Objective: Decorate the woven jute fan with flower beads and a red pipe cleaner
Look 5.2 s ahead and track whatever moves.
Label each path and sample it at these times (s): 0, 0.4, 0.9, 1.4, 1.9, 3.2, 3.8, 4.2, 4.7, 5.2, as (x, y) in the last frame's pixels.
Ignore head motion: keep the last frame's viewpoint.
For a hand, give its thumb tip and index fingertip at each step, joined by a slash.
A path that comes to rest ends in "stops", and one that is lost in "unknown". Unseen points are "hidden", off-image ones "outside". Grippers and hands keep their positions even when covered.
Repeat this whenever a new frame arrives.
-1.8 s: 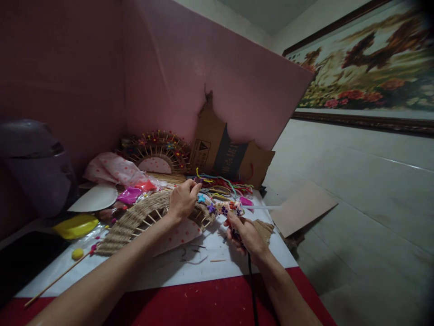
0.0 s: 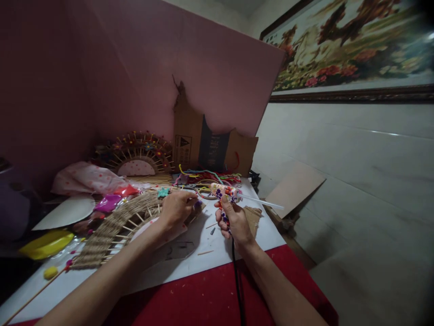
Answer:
floral-patterned hot glue gun: (225, 196) (228, 194) (231, 194) (232, 194) (231, 193) (231, 193) (242, 216) (248, 229) (249, 233) (249, 233)
left hand: (195, 198)/(198, 199) (197, 200)/(199, 203) (193, 201)/(198, 200) (191, 206)/(198, 204) (187, 204)/(195, 200) (192, 207)/(199, 203) (181, 191)/(183, 182) unknown
right hand: (223, 197)/(217, 206) (228, 195)/(221, 203) stops

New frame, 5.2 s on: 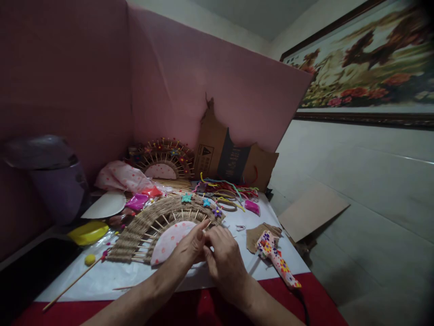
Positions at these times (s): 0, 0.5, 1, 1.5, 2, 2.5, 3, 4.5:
right hand: (205, 242)/(202, 247) (203, 252)/(200, 252) (205, 251)/(203, 251) (213, 247)/(205, 247) (217, 245)/(208, 240) (218, 247)/(210, 241) (219, 245)/(211, 240) (274, 254)/(273, 245)

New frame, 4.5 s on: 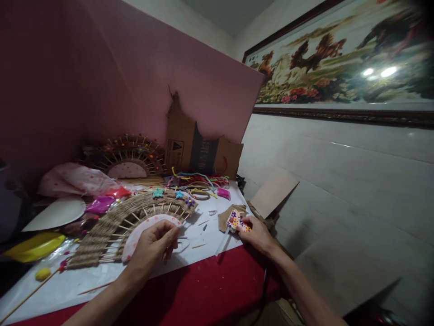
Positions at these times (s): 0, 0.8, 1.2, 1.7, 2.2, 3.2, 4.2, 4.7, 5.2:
floral-patterned hot glue gun: (238, 223) (250, 205) (206, 187) (192, 193) (192, 195) stops
left hand: (182, 227)/(177, 239) (221, 239)/(223, 244) (180, 190)/(182, 191) (165, 185)/(170, 186) (165, 186)/(172, 187) stops
right hand: (239, 229)/(239, 223) (247, 212)/(244, 209) (205, 192)/(206, 205) (192, 192)/(194, 206) (188, 195)/(192, 209) (188, 193)/(191, 208) stops

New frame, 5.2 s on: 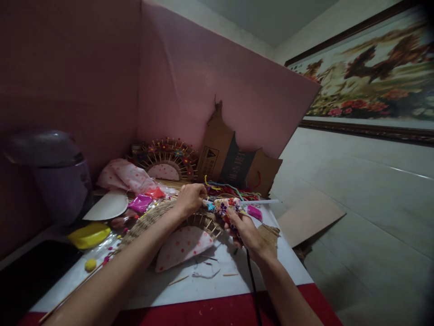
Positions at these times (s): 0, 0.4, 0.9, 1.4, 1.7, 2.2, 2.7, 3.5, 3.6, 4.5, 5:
floral-patterned hot glue gun: (227, 210) (230, 209) (247, 199) (256, 200) stops
left hand: (203, 195)/(206, 197) (204, 198)/(207, 200) (204, 196)/(209, 199) (212, 201)/(214, 202) (212, 202)/(214, 204) (205, 200)/(214, 201) (205, 203)/(214, 205) (207, 202)/(213, 209) (206, 201)/(213, 207) (215, 199)/(211, 189) (215, 205)/(220, 199)
right hand: (230, 207)/(228, 222) (231, 206)/(227, 221) (250, 201)/(243, 209) (259, 202)/(247, 207) (259, 202)/(247, 208) (260, 202)/(248, 206) (259, 202)/(248, 206) (260, 202)/(247, 206) (260, 202)/(247, 206) (257, 202)/(247, 207) (256, 203)/(246, 209)

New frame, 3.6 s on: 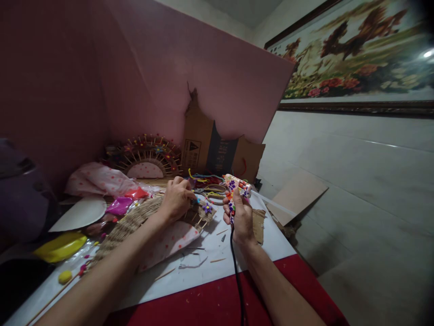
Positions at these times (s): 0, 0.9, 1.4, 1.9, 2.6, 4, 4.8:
floral-patterned hot glue gun: (235, 188) (234, 189) (233, 190) (234, 190) (236, 188) hidden (257, 235)
left hand: (189, 195)/(197, 200) (198, 192)/(195, 182) (198, 198)/(205, 192) (197, 200)/(207, 196) (197, 199)/(207, 195) (204, 283)/(196, 300) (159, 305)/(165, 321)

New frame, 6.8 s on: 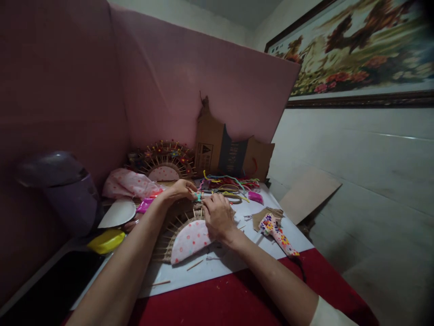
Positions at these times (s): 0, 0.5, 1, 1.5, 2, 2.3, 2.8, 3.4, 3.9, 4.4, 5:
left hand: (197, 198)/(198, 193) (197, 201)/(198, 196) (198, 199)/(197, 197) (204, 196)/(201, 196) (203, 197)/(201, 194) (202, 197)/(202, 193) (202, 197)/(202, 193) (203, 197)/(203, 194) (203, 197)/(203, 193) (204, 198)/(204, 193) (202, 179)/(198, 189)
right hand: (204, 206)/(203, 203) (201, 206)/(201, 203) (200, 207)/(200, 207) (200, 208)/(200, 205) (199, 207)/(200, 206) (200, 207)/(199, 208) (202, 204)/(200, 205) (204, 203)/(203, 204) (203, 201)/(203, 203) (204, 199)/(205, 200) (220, 204)/(220, 207)

